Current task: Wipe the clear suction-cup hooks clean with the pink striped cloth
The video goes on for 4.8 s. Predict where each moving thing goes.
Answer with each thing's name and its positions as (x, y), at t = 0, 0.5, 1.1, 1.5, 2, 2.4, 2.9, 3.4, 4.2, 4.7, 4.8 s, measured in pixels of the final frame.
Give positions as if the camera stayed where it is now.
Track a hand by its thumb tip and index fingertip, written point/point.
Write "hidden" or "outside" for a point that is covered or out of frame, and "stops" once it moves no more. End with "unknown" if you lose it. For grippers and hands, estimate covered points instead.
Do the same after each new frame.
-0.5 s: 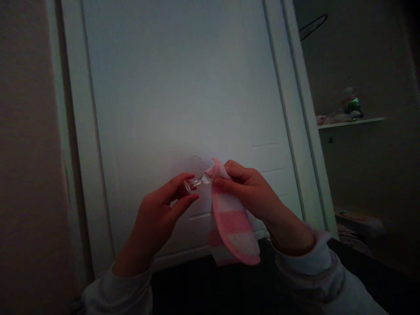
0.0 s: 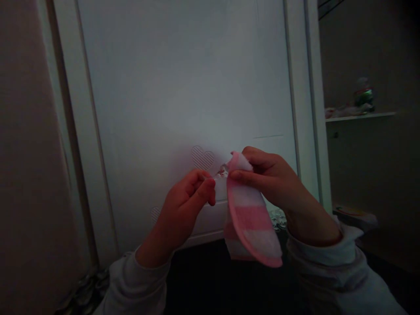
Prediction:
small clear stemmed glass: (222, 171) (222, 176) (221, 174) (214, 167) (216, 163) (217, 166) (215, 165) (211, 164) (209, 167) (206, 164) (207, 163)
pink and white striped cloth: (249, 214) (253, 219) (253, 220) (240, 210) (240, 212) (246, 211) (241, 210) (237, 212) (238, 214) (224, 208) (223, 207)
left hand: (214, 177)/(214, 189) (213, 189)/(213, 198) (204, 169)/(210, 200) (195, 156)/(203, 194) (211, 175)/(203, 158) (205, 181)/(202, 165) (197, 160)/(200, 194) (188, 151)/(200, 175) (193, 175)/(189, 166) (181, 150)/(189, 191) (179, 148)/(190, 192)
right hand: (228, 173)/(236, 181) (232, 183)/(229, 182) (229, 182)/(229, 182) (223, 176)/(225, 179) (222, 167)/(227, 172) (224, 175)/(231, 175) (221, 172)/(237, 178) (217, 172)/(234, 178) (215, 175)/(216, 175) (211, 175)/(231, 179) (212, 173)/(233, 178)

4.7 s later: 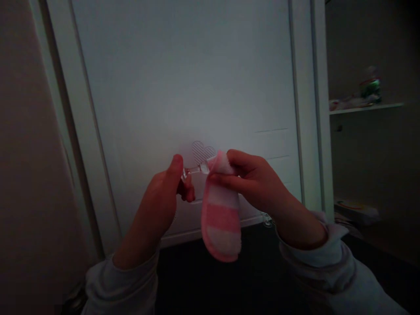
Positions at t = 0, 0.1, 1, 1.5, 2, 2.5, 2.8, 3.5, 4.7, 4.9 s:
small clear stemmed glass: (204, 167) (205, 167) (213, 176) (223, 186) (224, 181) (215, 172) (210, 170) (206, 167) (207, 162) (209, 164)
pink and white striped cloth: (221, 210) (221, 209) (243, 231) (256, 243) (252, 233) (238, 219) (229, 211) (225, 212) (226, 200) (225, 205)
left hand: (179, 155)/(188, 193) (177, 153)/(189, 194) (197, 177)/(196, 193) (205, 189)/(211, 201) (214, 197)/(222, 175) (204, 185)/(198, 180) (193, 171)/(193, 184) (188, 153)/(191, 193) (190, 163)/(193, 168) (189, 158)/(196, 183)
right hand: (209, 178)/(228, 182) (210, 176)/(230, 181) (222, 176)/(220, 178) (230, 182)/(224, 181) (231, 176)/(227, 176) (221, 177)/(221, 178) (214, 177)/(222, 180) (212, 174)/(223, 180) (216, 168)/(223, 175) (217, 163)/(226, 175)

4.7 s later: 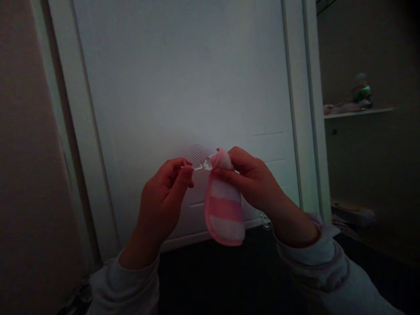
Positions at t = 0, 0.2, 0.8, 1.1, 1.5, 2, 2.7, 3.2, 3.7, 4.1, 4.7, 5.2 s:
pink and white striped cloth: (224, 201) (224, 206) (218, 206) (219, 206) (224, 203) (219, 206) (222, 206) (217, 201) (218, 204) (214, 203) (223, 202) (223, 209)
left hand: (190, 165)/(192, 170) (189, 161)/(195, 184) (181, 155)/(191, 191) (200, 168)/(202, 170) (194, 170)/(192, 166) (180, 153)/(188, 189) (204, 179)/(197, 158) (182, 157)/(190, 168) (181, 152)/(190, 186) (186, 157)/(187, 159) (192, 177)/(188, 158) (189, 167)/(191, 178)
right hand: (215, 170)/(222, 177) (216, 166)/(225, 177) (209, 172)/(225, 181) (217, 160)/(228, 174) (213, 171)/(222, 176) (210, 172)/(224, 180) (216, 167)/(221, 173) (210, 171)/(222, 180) (210, 174)/(222, 182) (214, 168)/(228, 177) (215, 172)/(224, 177) (213, 176)/(226, 183)

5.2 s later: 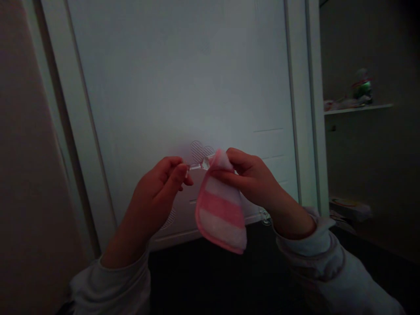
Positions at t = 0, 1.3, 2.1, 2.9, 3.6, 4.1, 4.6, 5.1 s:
left hand: (187, 162)/(189, 174) (192, 170)/(189, 155) (189, 165)/(191, 174) (181, 151)/(189, 184) (196, 174)/(189, 144) (192, 178)/(194, 151) (192, 175)/(188, 156) (191, 174)/(188, 164)
right hand: (212, 172)/(224, 179) (215, 171)/(222, 175) (215, 173)/(219, 176) (212, 172)/(227, 179) (216, 165)/(219, 168) (214, 167)/(215, 170) (211, 171)/(223, 177) (213, 165)/(222, 176)

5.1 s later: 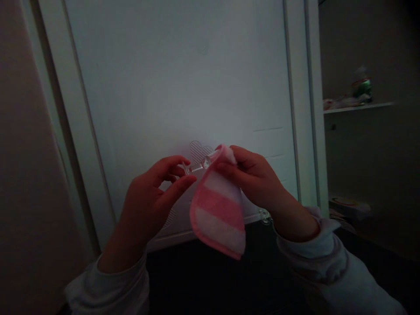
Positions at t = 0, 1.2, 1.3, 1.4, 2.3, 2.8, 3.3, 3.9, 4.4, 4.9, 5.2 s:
small clear stemmed glass: (206, 164) (204, 161) (204, 161) (203, 161) (212, 164) (219, 166) (220, 175) (236, 169) (223, 165) (220, 173) (214, 184)
pink and white striped cloth: (219, 204) (220, 196) (220, 197) (220, 191) (231, 194) (233, 183) (234, 183) (244, 181) (247, 182) (249, 197) (234, 202)
left hand: (191, 175)/(188, 164) (190, 164)/(191, 172) (190, 165)/(191, 169) (189, 166)/(188, 166) (201, 177)/(197, 171) (218, 181)/(212, 173) (224, 184)/(218, 178) (238, 192)/(237, 175) (213, 179)/(208, 167) (207, 184)/(205, 174) (201, 186)/(201, 175)
right hand: (213, 165)/(222, 176) (217, 164)/(213, 173) (218, 163)/(209, 170) (219, 166)/(202, 166) (225, 145)/(217, 164) (231, 145)/(217, 154) (229, 147)/(220, 160) (248, 135)/(232, 164) (244, 135)/(221, 156) (226, 159)/(220, 171) (219, 188)/(217, 188)

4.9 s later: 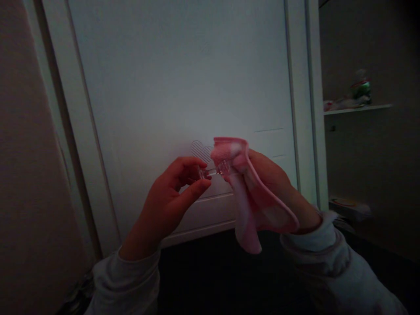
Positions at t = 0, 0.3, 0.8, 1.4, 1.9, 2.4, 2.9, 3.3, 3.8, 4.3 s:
small clear stemmed glass: (222, 169) (216, 180) (210, 172) (210, 170) (210, 174) (212, 176) (211, 176) (212, 177) (212, 180) (214, 180)
pink and white striped cloth: (251, 192) (236, 198) (231, 188) (232, 191) (232, 205) (235, 209) stops
left hand: (210, 180)/(207, 170) (203, 182)/(204, 171) (194, 170)/(198, 163) (196, 168)/(198, 162) (196, 169)/(201, 166) (198, 170)/(203, 168) (199, 172)/(203, 169) (198, 173)/(202, 169) (200, 177)/(204, 171) (202, 178)/(207, 169)
right hand: (229, 155)/(222, 167) (221, 184)/(219, 184) (218, 172)/(227, 144) (221, 169)/(220, 164) (218, 177)/(205, 177) (218, 178)/(208, 179) (220, 179)/(216, 179) (219, 181)/(224, 180) (216, 185)/(219, 183) (216, 184)/(222, 180)

